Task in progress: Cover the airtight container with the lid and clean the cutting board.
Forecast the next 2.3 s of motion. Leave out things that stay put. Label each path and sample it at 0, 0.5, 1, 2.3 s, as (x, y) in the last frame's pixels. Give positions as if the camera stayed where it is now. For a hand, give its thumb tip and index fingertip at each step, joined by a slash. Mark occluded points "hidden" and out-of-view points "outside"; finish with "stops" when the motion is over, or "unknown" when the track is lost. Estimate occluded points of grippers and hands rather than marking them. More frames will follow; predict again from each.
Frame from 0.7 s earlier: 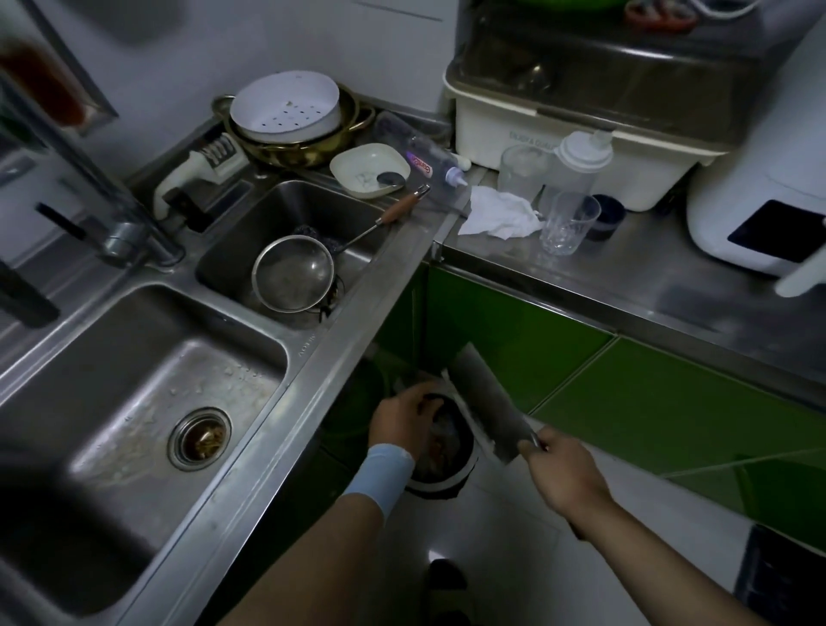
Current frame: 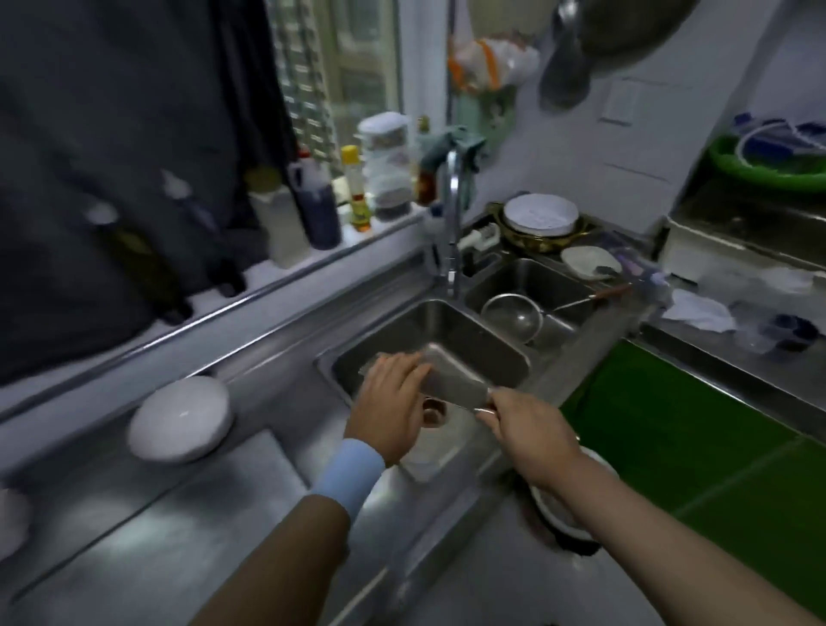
steel cleaver: (454, 386) (196, 515) (165, 579) (111, 621)
small airtight container with pink lid: (9, 520) (9, 520) (9, 520) (93, 509)
left hand: (418, 402)/(426, 367) (129, 586)/(139, 564) outside outside
right hand: (476, 410)/(492, 409) (215, 529)/(220, 511) (208, 565)/(207, 546) outside

